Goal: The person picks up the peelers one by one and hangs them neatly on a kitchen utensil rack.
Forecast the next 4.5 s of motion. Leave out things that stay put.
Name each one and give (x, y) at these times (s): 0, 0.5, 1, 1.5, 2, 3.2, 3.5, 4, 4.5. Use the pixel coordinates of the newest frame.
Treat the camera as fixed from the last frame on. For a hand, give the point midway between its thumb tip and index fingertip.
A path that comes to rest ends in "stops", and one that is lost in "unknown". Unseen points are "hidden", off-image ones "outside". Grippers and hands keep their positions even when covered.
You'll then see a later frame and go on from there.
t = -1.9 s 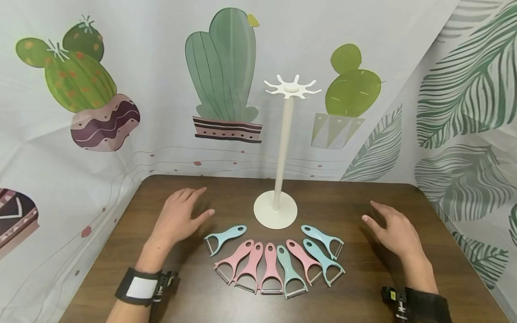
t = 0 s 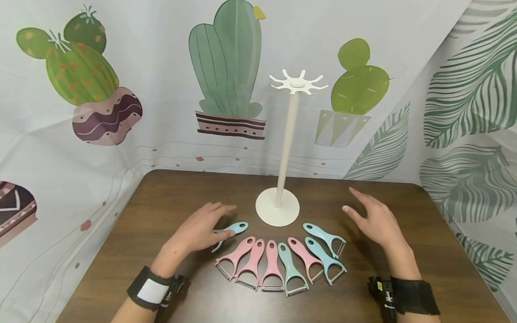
light blue peeler: (232, 230) (232, 230) (232, 230) (229, 232) (228, 228) (236, 214) (240, 208) (246, 195) (250, 173)
left hand: (231, 220) (232, 224) (230, 228) (230, 229) (228, 225) (234, 215) (237, 209) (243, 196) (247, 174)
right hand: (344, 197) (335, 191) (323, 186) (315, 183) (309, 182) (282, 170) (274, 169) (266, 161) (270, 160)

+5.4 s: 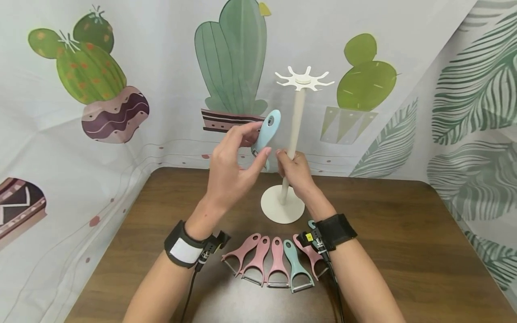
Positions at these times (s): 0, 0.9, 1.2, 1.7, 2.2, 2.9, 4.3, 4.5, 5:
light blue peeler: (265, 135) (286, 110) (288, 112) (290, 113) (294, 112) stops
left hand: (261, 136) (282, 111) (284, 112) (286, 113) (276, 116) (258, 145) (245, 210) (242, 219) (238, 232)

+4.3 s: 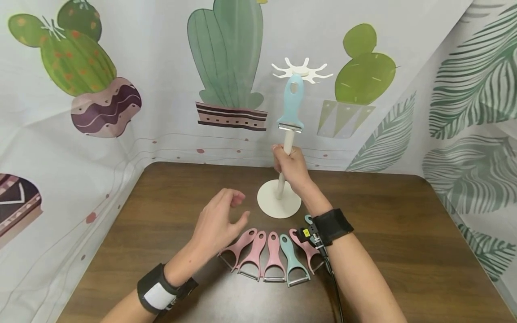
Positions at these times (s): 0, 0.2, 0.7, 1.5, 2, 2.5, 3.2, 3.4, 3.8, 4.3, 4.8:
pink peeler: (239, 247) (239, 247) (239, 247) (239, 247) (243, 242) (244, 241) (244, 241) (243, 240) (243, 231) (244, 214) (247, 194)
left hand: (242, 205) (238, 215) (234, 227) (235, 241) (236, 244) (237, 244) (235, 245) (235, 243) (235, 234) (237, 217) (241, 196)

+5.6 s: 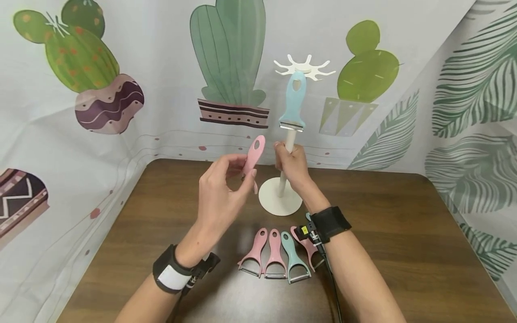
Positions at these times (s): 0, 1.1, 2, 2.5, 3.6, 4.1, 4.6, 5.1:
pink peeler: (251, 161) (259, 114) (268, 95) (273, 97) (277, 98) stops
left hand: (246, 164) (253, 118) (262, 100) (266, 100) (267, 104) (261, 123) (260, 156) (254, 181)

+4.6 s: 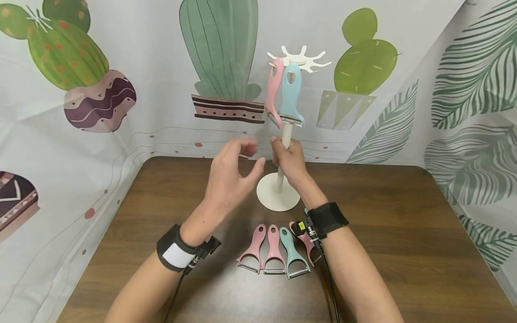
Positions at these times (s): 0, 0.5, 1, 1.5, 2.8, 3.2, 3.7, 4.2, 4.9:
pink peeler: (254, 248) (254, 248) (254, 248) (254, 248) (258, 239) (258, 239) (254, 234) (250, 224) (243, 200)
left hand: (255, 152) (250, 178) (250, 200) (256, 223) (253, 239) (252, 239) (248, 235) (247, 221) (243, 199)

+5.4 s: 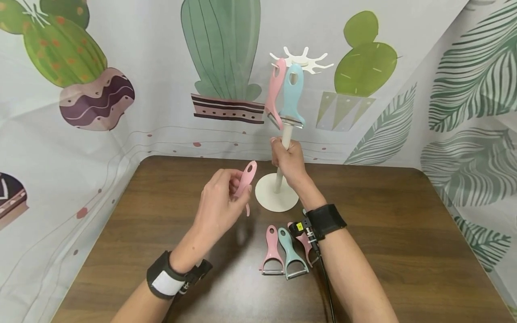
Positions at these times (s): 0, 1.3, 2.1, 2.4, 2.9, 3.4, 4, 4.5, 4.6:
pink peeler: (244, 185) (243, 135) (249, 100) (250, 90) (256, 81) (262, 79) (267, 81) (268, 83) (270, 86)
left hand: (241, 182) (240, 132) (246, 99) (247, 89) (253, 79) (259, 76) (263, 78) stops

